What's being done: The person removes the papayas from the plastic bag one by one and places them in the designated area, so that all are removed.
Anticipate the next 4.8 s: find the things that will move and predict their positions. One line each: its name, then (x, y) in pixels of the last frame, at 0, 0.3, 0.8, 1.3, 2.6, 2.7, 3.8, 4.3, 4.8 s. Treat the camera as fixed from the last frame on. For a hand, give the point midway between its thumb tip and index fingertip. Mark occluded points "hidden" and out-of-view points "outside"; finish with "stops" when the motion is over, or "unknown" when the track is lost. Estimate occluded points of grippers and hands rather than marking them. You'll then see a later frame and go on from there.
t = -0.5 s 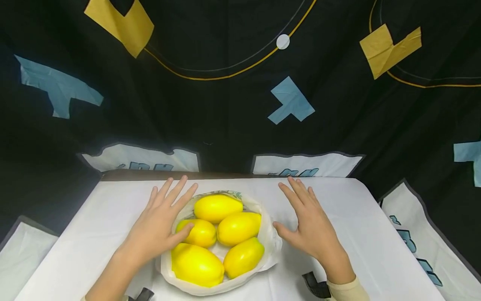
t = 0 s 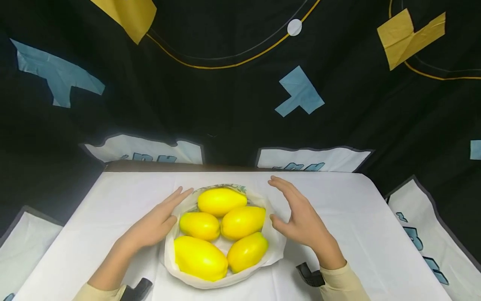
yellow papaya: (243, 222) (243, 222) (239, 225) (240, 225) (252, 202) (256, 199) (290, 193) (297, 200) (298, 200)
right hand: (265, 198) (249, 206) (237, 222) (234, 224) (247, 197) (251, 193) (284, 183) (291, 189) (292, 190)

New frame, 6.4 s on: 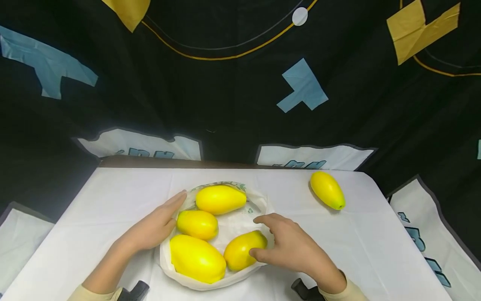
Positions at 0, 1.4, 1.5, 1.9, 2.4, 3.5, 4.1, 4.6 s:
small yellow papaya: (245, 250) (238, 244) (239, 244) (243, 236) (260, 217) (297, 198) (304, 201) (304, 203)
right hand: (247, 234) (227, 246) (228, 247) (234, 240) (252, 220) (289, 197) (294, 201) (295, 203)

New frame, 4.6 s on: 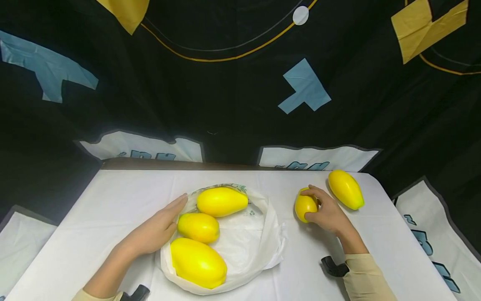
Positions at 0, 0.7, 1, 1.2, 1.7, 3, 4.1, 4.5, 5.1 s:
small yellow papaya: (307, 206) (303, 204) (296, 202) stops
small yellow papaya: (198, 227) (198, 227) (198, 227) (198, 227) (198, 227) (198, 227) (201, 229) (212, 224) (236, 210)
right hand: (297, 205) (295, 195) (283, 193) (274, 193) (247, 203) (200, 224) (200, 230) (211, 227) (235, 212)

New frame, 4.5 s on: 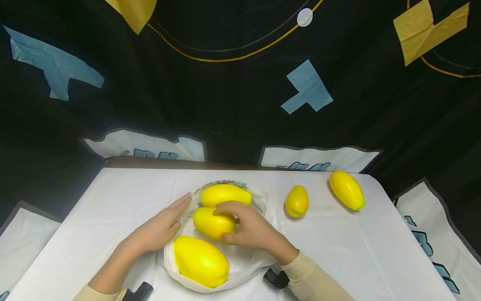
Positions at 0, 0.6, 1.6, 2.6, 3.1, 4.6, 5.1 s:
small yellow papaya: (214, 222) (238, 208) (281, 192) (314, 191) (327, 195) (324, 204) (324, 204)
right hand: (214, 225) (237, 210) (278, 193) (312, 192) (323, 196) (318, 194) (298, 185)

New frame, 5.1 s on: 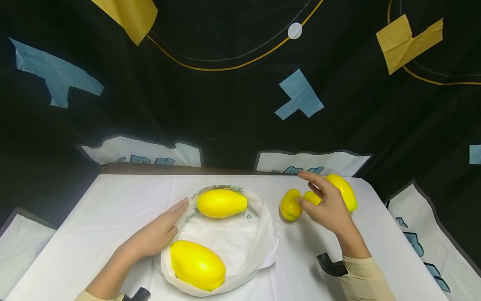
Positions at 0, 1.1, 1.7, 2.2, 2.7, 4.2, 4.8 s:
long yellow papaya: (222, 203) (222, 203) (222, 203) (219, 206) (221, 205) (225, 213) (237, 211)
right hand: (293, 187) (243, 180) (223, 193) (214, 202) (215, 204) (218, 211) (231, 210)

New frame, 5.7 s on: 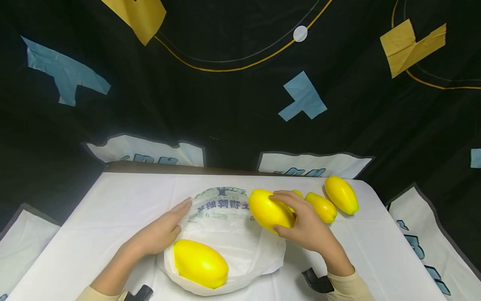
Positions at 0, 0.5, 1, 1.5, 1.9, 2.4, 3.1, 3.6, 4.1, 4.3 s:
long yellow papaya: (273, 212) (290, 223) (307, 240) (315, 244) stops
right hand: (265, 213) (282, 223) (299, 236) (305, 239) (302, 241) (279, 234) (233, 221) (212, 224) (192, 245) (187, 256)

